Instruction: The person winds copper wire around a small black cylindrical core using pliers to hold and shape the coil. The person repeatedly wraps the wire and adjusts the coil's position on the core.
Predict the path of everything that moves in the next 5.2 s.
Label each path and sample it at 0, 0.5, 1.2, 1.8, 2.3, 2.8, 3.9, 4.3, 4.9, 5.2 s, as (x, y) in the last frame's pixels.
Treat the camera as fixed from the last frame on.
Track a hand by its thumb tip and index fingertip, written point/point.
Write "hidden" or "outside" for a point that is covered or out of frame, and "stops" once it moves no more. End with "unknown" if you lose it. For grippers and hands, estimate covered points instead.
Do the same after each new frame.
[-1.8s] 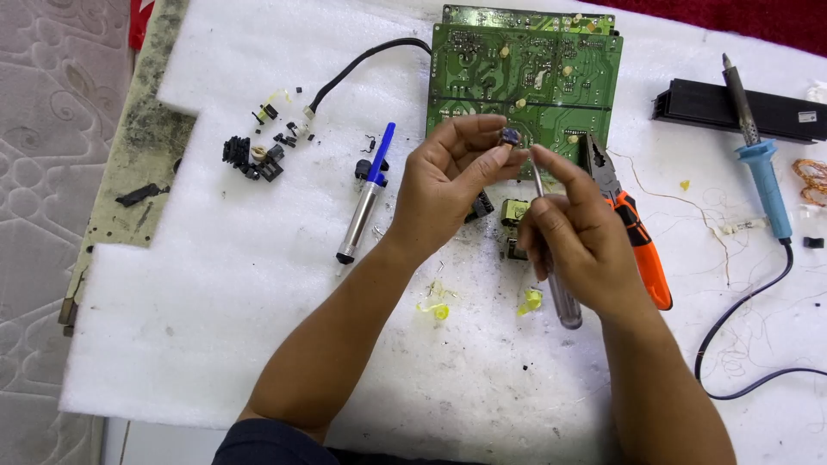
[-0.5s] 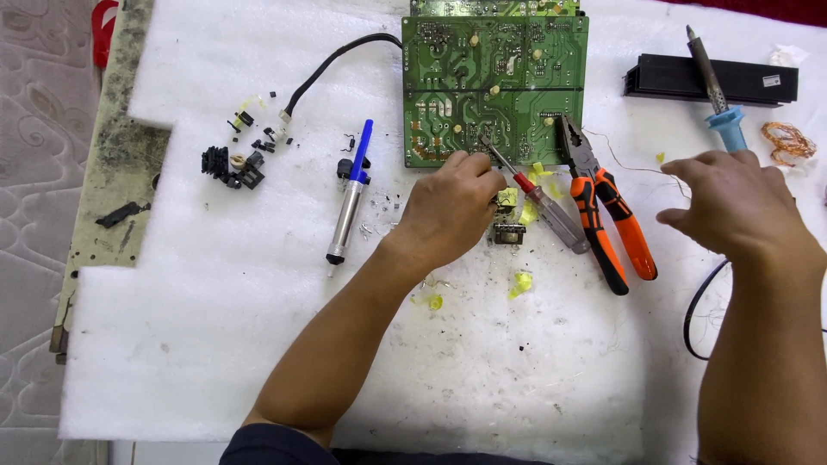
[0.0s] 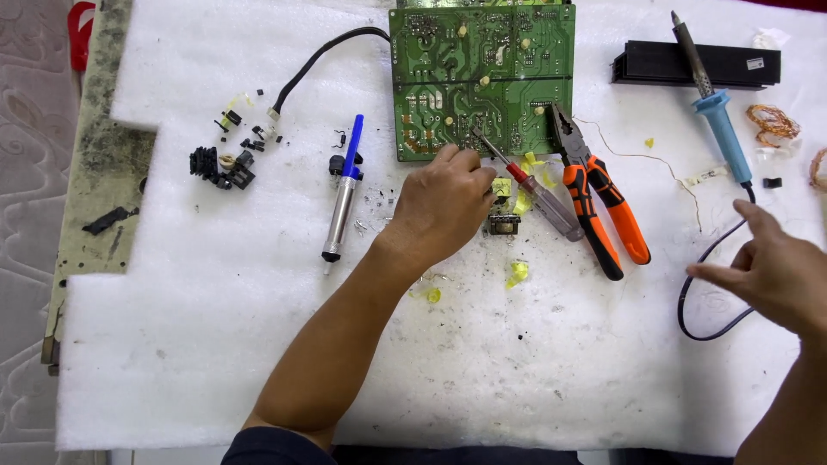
bundle of fine copper wire: (724, 297) (751, 273) (694, 128) (542, 143) (693, 183) (485, 146) (509, 117) (504, 109) (537, 98) (563, 170)
left hand: (492, 190)/(486, 181) (549, 200)/(528, 154) (585, 148)/(586, 167) (497, 81)/(513, 154) (648, 192)/(592, 214) (450, 61)/(461, 128) (476, 74)/(482, 109) (526, 99)/(542, 144) (588, 174)/(588, 95) (603, 178)/(527, 190)
right hand: (688, 269)/(738, 204) (748, 260)/(761, 262) (683, 125)/(683, 127) (598, 260)/(735, 25) (651, 175)/(636, 173) (498, 206)/(521, 221) (526, 141)/(525, 134) (499, 151)/(502, 96) (551, 182)/(549, 196) (558, 192)/(549, 209)

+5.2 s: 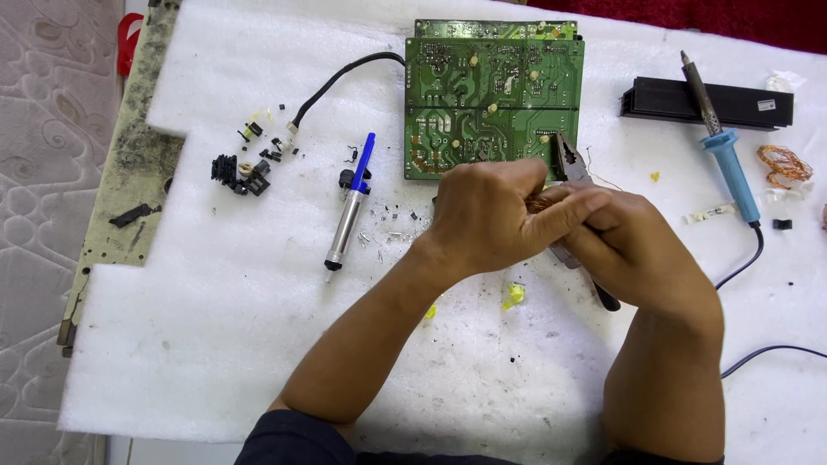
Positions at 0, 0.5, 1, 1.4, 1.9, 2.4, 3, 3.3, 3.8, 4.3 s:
bundle of fine copper wire: (540, 199) (488, 143) (477, 135) (467, 157) (510, 155) (520, 145) (531, 133) (533, 134) (537, 135) (534, 167)
left hand: (592, 208)/(522, 214) (478, 110)/(492, 127) (469, 129)/(479, 63) (431, 96)/(460, 61) (490, 132)/(514, 184) (543, 147)/(557, 167) (528, 138)/(535, 119) (552, 146)/(557, 129) (542, 136)/(545, 130) (529, 163)/(534, 151)
right hand: (552, 218)/(544, 233) (478, 189)/(468, 151) (488, 187)/(483, 175) (483, 205)/(508, 176) (482, 196)/(476, 212) (539, 163)/(532, 166) (534, 161)/(540, 114) (538, 157)/(546, 122) (520, 170)/(540, 123) (522, 178)/(515, 186)

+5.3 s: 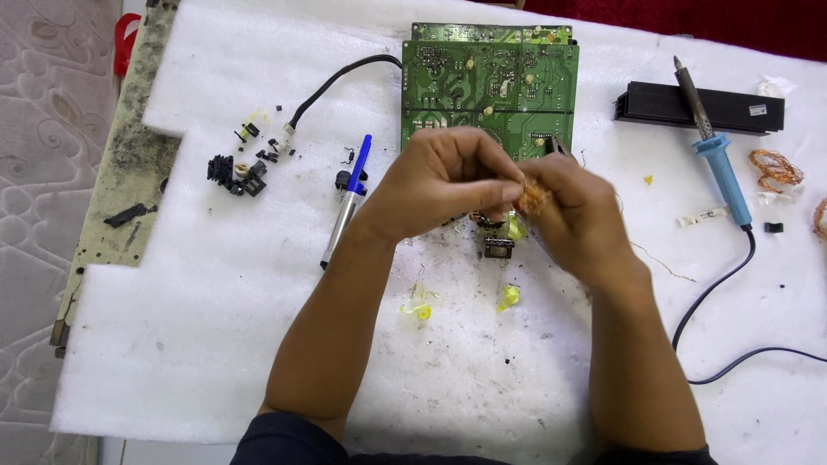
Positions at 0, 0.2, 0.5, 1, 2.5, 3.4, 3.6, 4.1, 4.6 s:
bundle of fine copper wire: (531, 196) (512, 184) (505, 145) (508, 208) (518, 144) (521, 144) (525, 145) (543, 175) (544, 200)
long copper wire strand: (650, 257) (650, 257) (650, 257) (650, 257) (624, 230) (665, 253) (667, 253) (686, 247) (696, 240)
left hand: (518, 194)/(522, 182) (498, 179)/(500, 172) (498, 143)/(494, 133) (492, 213)/(499, 207) (507, 143)/(501, 133) (511, 156)/(524, 126) (528, 162)/(526, 126) (531, 171)/(538, 155) (536, 193)/(546, 183)
right hand: (522, 182)/(510, 172) (527, 192)/(519, 197) (498, 196)/(489, 186) (530, 192)/(528, 193) (598, 165)/(603, 166) (543, 175)/(542, 172) (544, 174)/(559, 136) (548, 195)/(554, 165) (542, 221)/(549, 203)

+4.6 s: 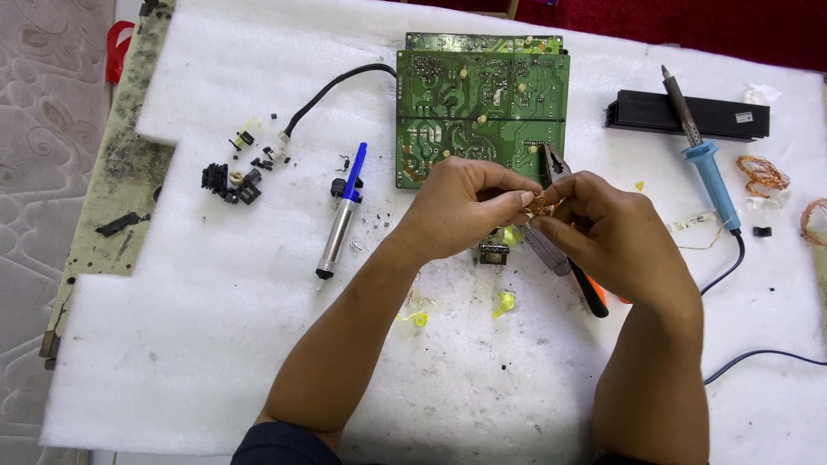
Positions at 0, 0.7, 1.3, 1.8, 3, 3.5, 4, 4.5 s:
bundle of fine copper wire: (539, 207) (531, 216) (503, 135) (518, 164) (513, 151) (535, 171) (549, 187) (544, 201)
long copper wire strand: (687, 247) (555, 221) (493, 183) (509, 190) (508, 177) (520, 184) (534, 182) (548, 179)
left hand: (531, 200)/(541, 190) (514, 218)/(516, 221) (490, 143)/(495, 139) (497, 168)/(501, 165) (498, 150)/(500, 146) (518, 171)/(521, 166) (529, 189)/(532, 183) (532, 205)/(539, 192)
right hand: (537, 228)/(544, 209) (581, 235)/(561, 217) (494, 210)/(488, 204) (525, 216)/(519, 209) (506, 210)/(497, 187) (515, 215)/(510, 210) (523, 196)/(515, 193) (553, 175)/(559, 164)

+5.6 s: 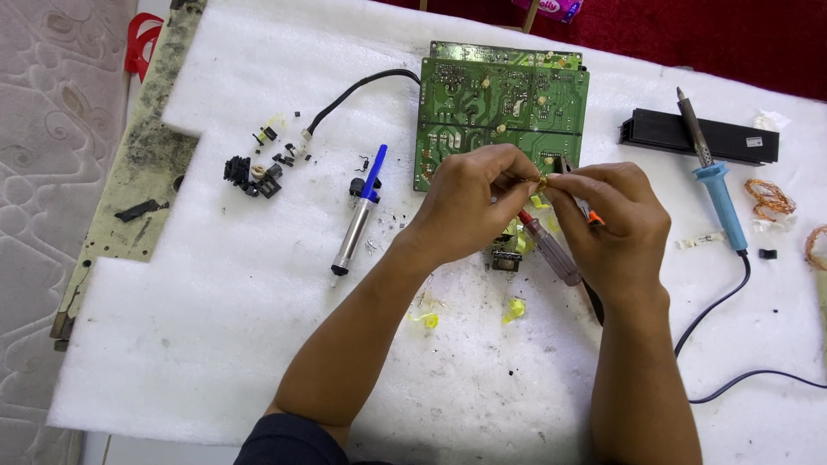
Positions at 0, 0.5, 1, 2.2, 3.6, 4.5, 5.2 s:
orange and black pliers: (585, 216) (585, 216) (585, 216) (585, 216) (616, 218) (470, 240) (475, 234)
small black core with copper winding: (496, 228) (496, 228) (496, 228) (496, 228) (494, 195) (475, 170) (478, 169)
bundle of fine copper wire: (539, 185) (538, 191) (549, 187) (763, 207) stops
left hand: (529, 186)/(534, 181) (531, 197)/(538, 191) (541, 190)/(541, 182) outside/(759, 350) (501, 216)/(504, 173) (466, 172)/(478, 154) (474, 175)/(481, 156)
right hand: (551, 185)/(554, 178) (547, 192)/(562, 173) (543, 198)/(551, 175) (567, 205)/(572, 192) (622, 235)/(607, 248) (530, 283)/(484, 260) (538, 279)/(528, 305)

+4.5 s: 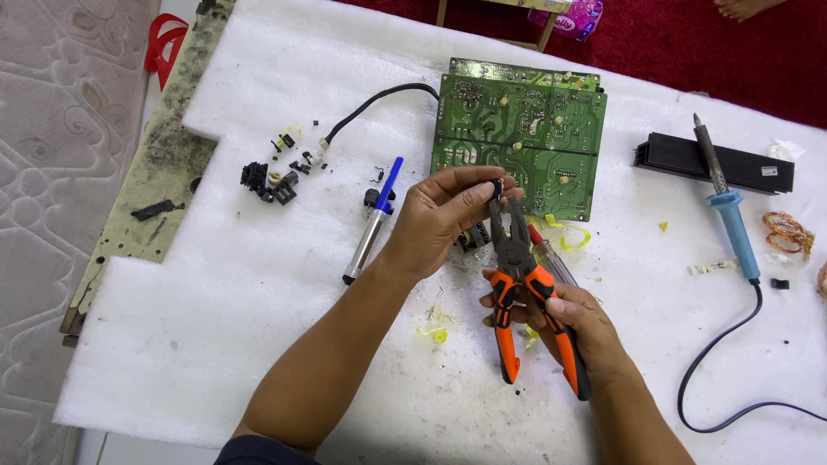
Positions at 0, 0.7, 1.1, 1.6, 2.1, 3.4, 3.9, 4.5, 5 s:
orange and black pliers: (519, 274) (527, 272) (526, 270) (527, 289) (547, 294) (524, 292) (523, 290) (524, 297) (525, 297)
small black core with copper winding: (496, 189) (501, 188) (501, 189) (505, 195) (512, 206) (517, 209) (518, 208) (519, 214) (517, 215)
left hand: (488, 190)/(501, 173) (497, 194)/(506, 176) (497, 193)/(506, 176) (504, 212)/(510, 179) (499, 214)/(519, 192) (513, 214)/(522, 198) (516, 219)/(526, 195) (516, 223)/(526, 202) (511, 219)/(526, 203)
right hand: (549, 305)/(501, 278) (557, 301)/(545, 326) (552, 298)/(530, 321) (537, 307)/(493, 297) (562, 314)/(509, 303) (509, 312)/(510, 301) (499, 314)/(506, 295) (491, 333)/(520, 308) (495, 328)/(510, 310)

